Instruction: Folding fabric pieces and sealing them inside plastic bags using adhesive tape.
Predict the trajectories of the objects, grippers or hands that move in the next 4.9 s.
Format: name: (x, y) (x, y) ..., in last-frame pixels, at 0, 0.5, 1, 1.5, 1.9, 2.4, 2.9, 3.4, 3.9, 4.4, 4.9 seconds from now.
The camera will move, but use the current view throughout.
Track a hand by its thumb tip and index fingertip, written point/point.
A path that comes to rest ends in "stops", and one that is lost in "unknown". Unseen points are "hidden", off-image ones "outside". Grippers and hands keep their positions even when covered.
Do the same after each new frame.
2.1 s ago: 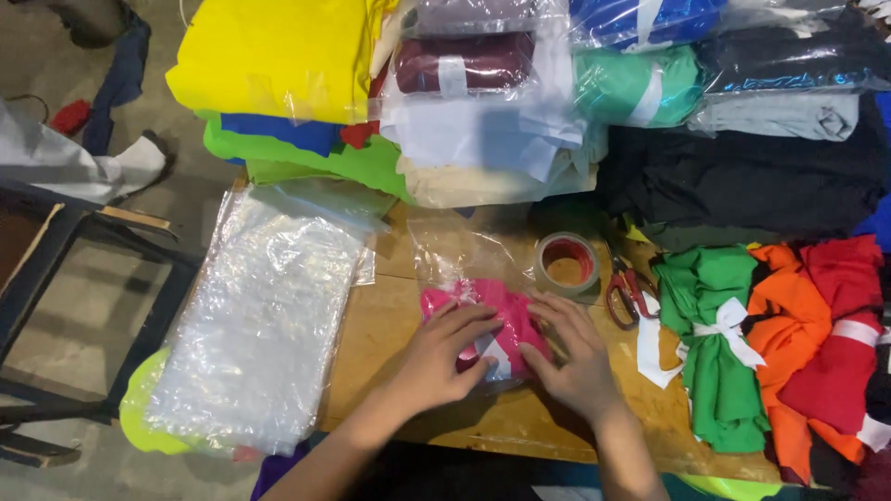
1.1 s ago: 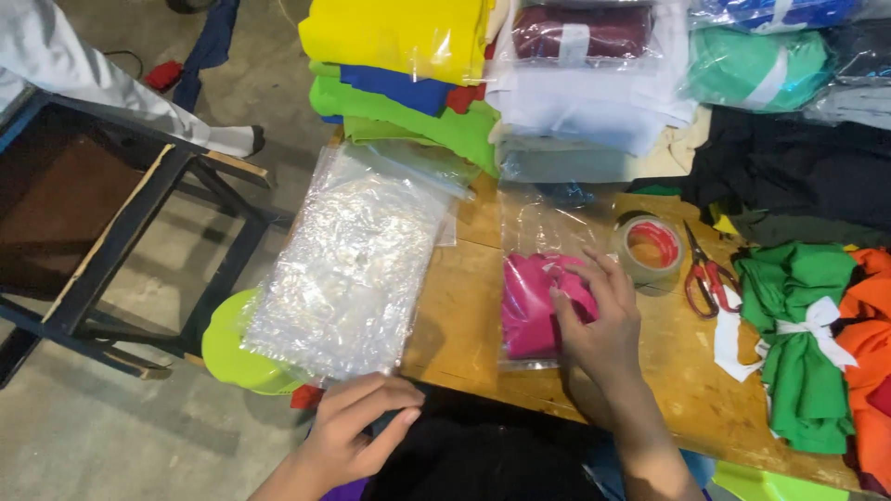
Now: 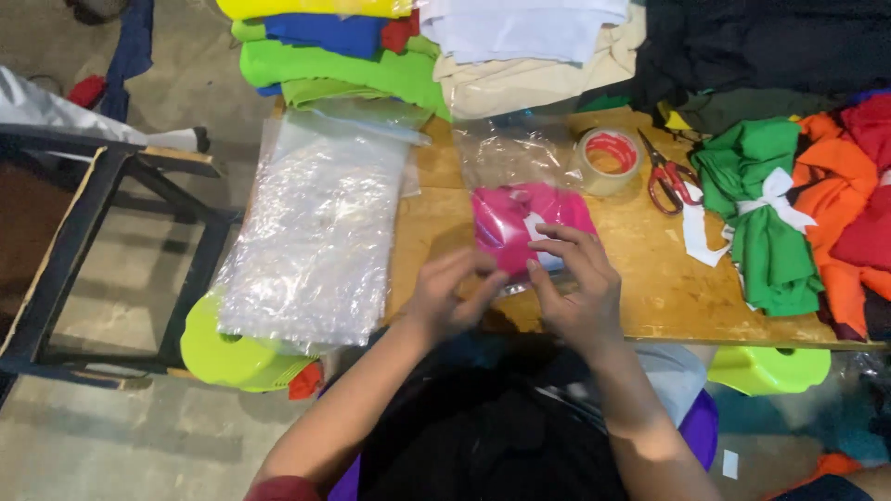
clear plastic bag with pink fabric bundle: (530, 220) (539, 220) (539, 225) (551, 230) (658, 241) (673, 252) (669, 248) (659, 246) (666, 239) (657, 242) (655, 238)
left hand: (508, 277)/(502, 276) (532, 227)/(517, 190) (523, 239)/(528, 200) (524, 239)/(534, 202) (632, 238)/(665, 200) (642, 238)/(671, 208) (633, 235)/(660, 203) (639, 234)/(660, 196) (647, 222)/(664, 190) (641, 222)/(660, 191) (641, 227)/(653, 199)
right hand: (530, 256)/(531, 244) (570, 235)/(588, 216) (580, 244)/(592, 226) (593, 250)/(592, 238) (693, 263)/(711, 250) (714, 264)/(727, 265) (699, 265)/(717, 265) (687, 259)/(691, 256) (710, 250)/(706, 242) (710, 252)/(703, 249) (697, 253)/(686, 250)

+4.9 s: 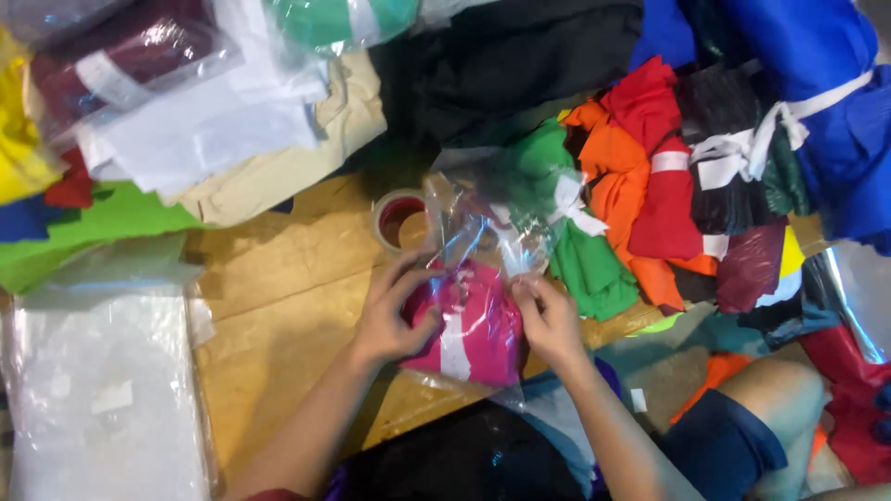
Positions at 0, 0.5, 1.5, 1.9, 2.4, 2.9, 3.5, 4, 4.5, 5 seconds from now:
clear plastic bag with pink fabric bundle: (471, 299) (468, 306) (453, 322) (462, 323) (461, 350) (452, 336) (446, 342) (454, 335) (444, 339) (439, 337)
left hand: (443, 309)/(445, 275) (425, 291)/(424, 261) (449, 319)/(446, 257) (460, 297)/(466, 256) (456, 313)/(459, 252) (466, 342)/(451, 296) (460, 341)/(449, 298) (452, 315)/(450, 296) (442, 304)/(436, 295) (440, 286)/(441, 297)
right hand: (521, 289)/(513, 285) (527, 286)/(516, 281) (500, 316)/(494, 287) (517, 325)/(526, 278) (580, 306)/(604, 260) (591, 292)/(629, 267) (463, 326)/(451, 311) (490, 288)/(487, 286) (455, 307)/(449, 303) (452, 305)/(449, 295)

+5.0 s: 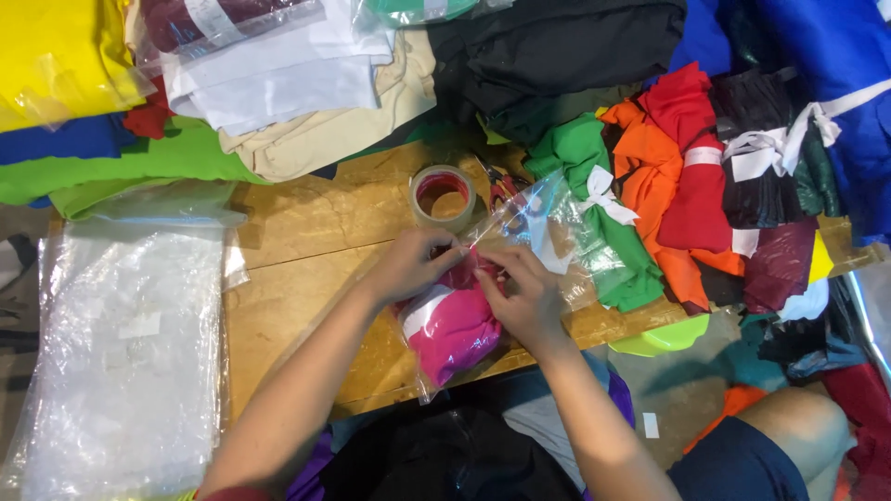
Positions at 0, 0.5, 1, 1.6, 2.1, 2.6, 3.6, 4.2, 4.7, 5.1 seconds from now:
clear plastic bag with pink fabric bundle: (461, 299) (454, 295) (462, 289) (481, 297) stops
right hand: (476, 268)/(476, 256) (470, 258)/(467, 253) (459, 269)/(461, 251) (481, 262)/(480, 263) (483, 259)/(482, 266) (491, 258)/(486, 254) (490, 258)/(483, 263) (476, 256)/(478, 260) (483, 258)/(480, 265) (484, 257)/(477, 259)

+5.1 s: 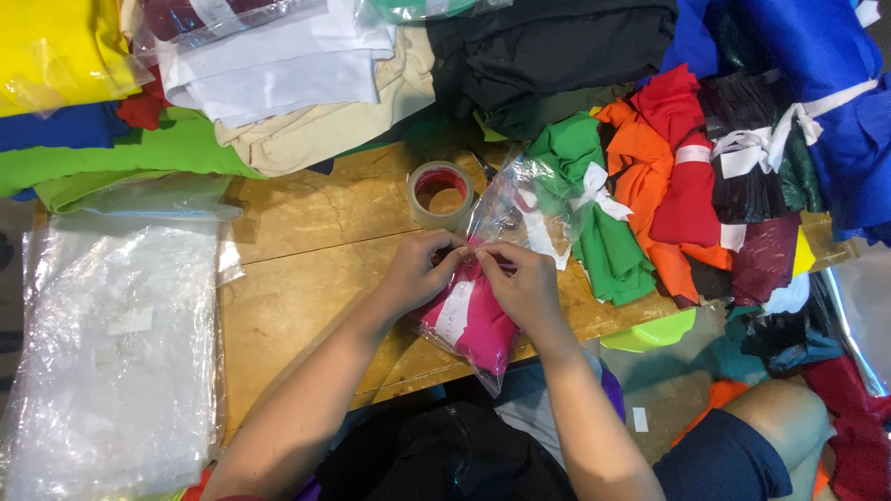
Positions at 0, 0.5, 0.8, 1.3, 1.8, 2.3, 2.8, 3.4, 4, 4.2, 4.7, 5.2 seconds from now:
clear plastic bag with pink fabric bundle: (477, 289) (480, 291) (480, 289) (484, 281) (497, 285) (496, 288) (495, 286) (504, 295) (502, 293) (502, 293) (503, 294) (506, 288)
left hand: (467, 247)/(471, 255) (464, 257)/(466, 258) (466, 254)/(468, 257) (473, 251)/(477, 253) (490, 261)/(492, 261) (484, 264)/(488, 263) (485, 263)/(486, 259) (491, 272)/(495, 269) (491, 273)/(493, 270) (488, 275)/(492, 271) (487, 276)/(490, 272) (485, 271)/(487, 247)
right hand: (482, 250)/(475, 252) (477, 254)/(477, 258) (483, 253)/(478, 257) (484, 256)/(480, 252) (496, 257)/(498, 261) (499, 258)/(494, 262) (492, 258)/(493, 259) (502, 268)/(501, 270) (503, 268)/(497, 270) (505, 268)/(499, 271) (518, 262)/(509, 270) (535, 269)/(527, 266)

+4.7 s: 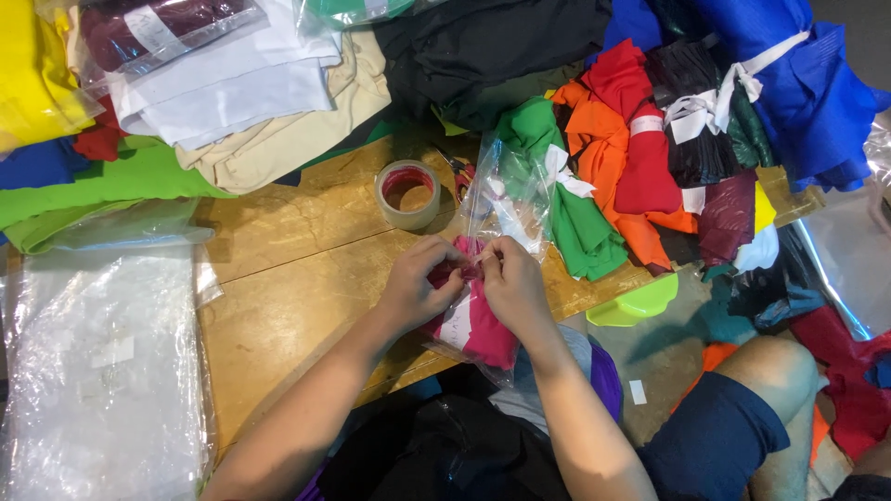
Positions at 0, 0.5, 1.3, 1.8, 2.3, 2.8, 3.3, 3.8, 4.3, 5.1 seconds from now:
clear plastic bag with pink fabric bundle: (479, 285) (480, 278) (468, 279) (466, 274) (474, 269) (479, 271) (480, 273) (466, 270) (457, 268) (458, 267)
left hand: (460, 269)/(463, 265) (457, 265)/(456, 241) (446, 244)/(452, 263) (446, 240)/(465, 258) (472, 261)/(475, 243) (465, 255)/(460, 225) (468, 257)/(463, 236) (451, 225)/(427, 238) (430, 219)/(410, 220) (411, 206)/(398, 190)
right hand: (491, 252)/(484, 262) (507, 257)/(498, 255) (483, 272)/(479, 262) (463, 261)/(464, 248) (510, 248)/(501, 251) (560, 251)/(557, 257) (578, 250)/(556, 263) (558, 256)/(552, 266) (427, 318)/(438, 321) (686, 292)/(688, 286)

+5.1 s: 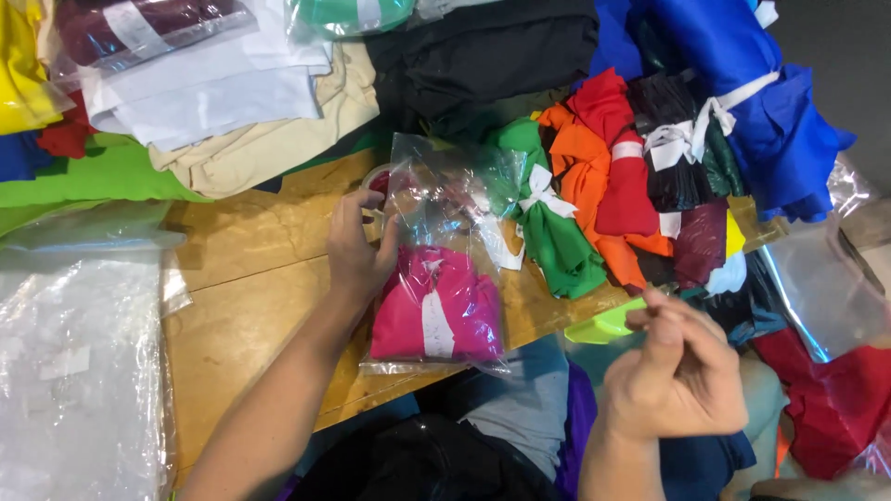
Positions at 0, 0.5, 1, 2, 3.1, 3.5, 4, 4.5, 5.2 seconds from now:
clear plastic bag with pink fabric bundle: (439, 281) (444, 287) (450, 296) (444, 291) (442, 292) (444, 295) (444, 293) stops
left hand: (393, 217)/(381, 201) (390, 214)/(380, 203) (417, 235)/(406, 222) (418, 236)/(413, 227) (418, 237)/(414, 228) (417, 238)/(412, 225) (416, 236)/(410, 223) (415, 235)/(409, 222) (409, 231)/(404, 224)
right hand: (662, 314)/(664, 308) (533, 262)/(522, 271) (505, 279)/(506, 277) (530, 249)/(529, 247) (541, 276)/(522, 269) (551, 278)/(535, 292) (573, 277)/(569, 275) (583, 275)/(575, 265) (496, 214)/(492, 218)

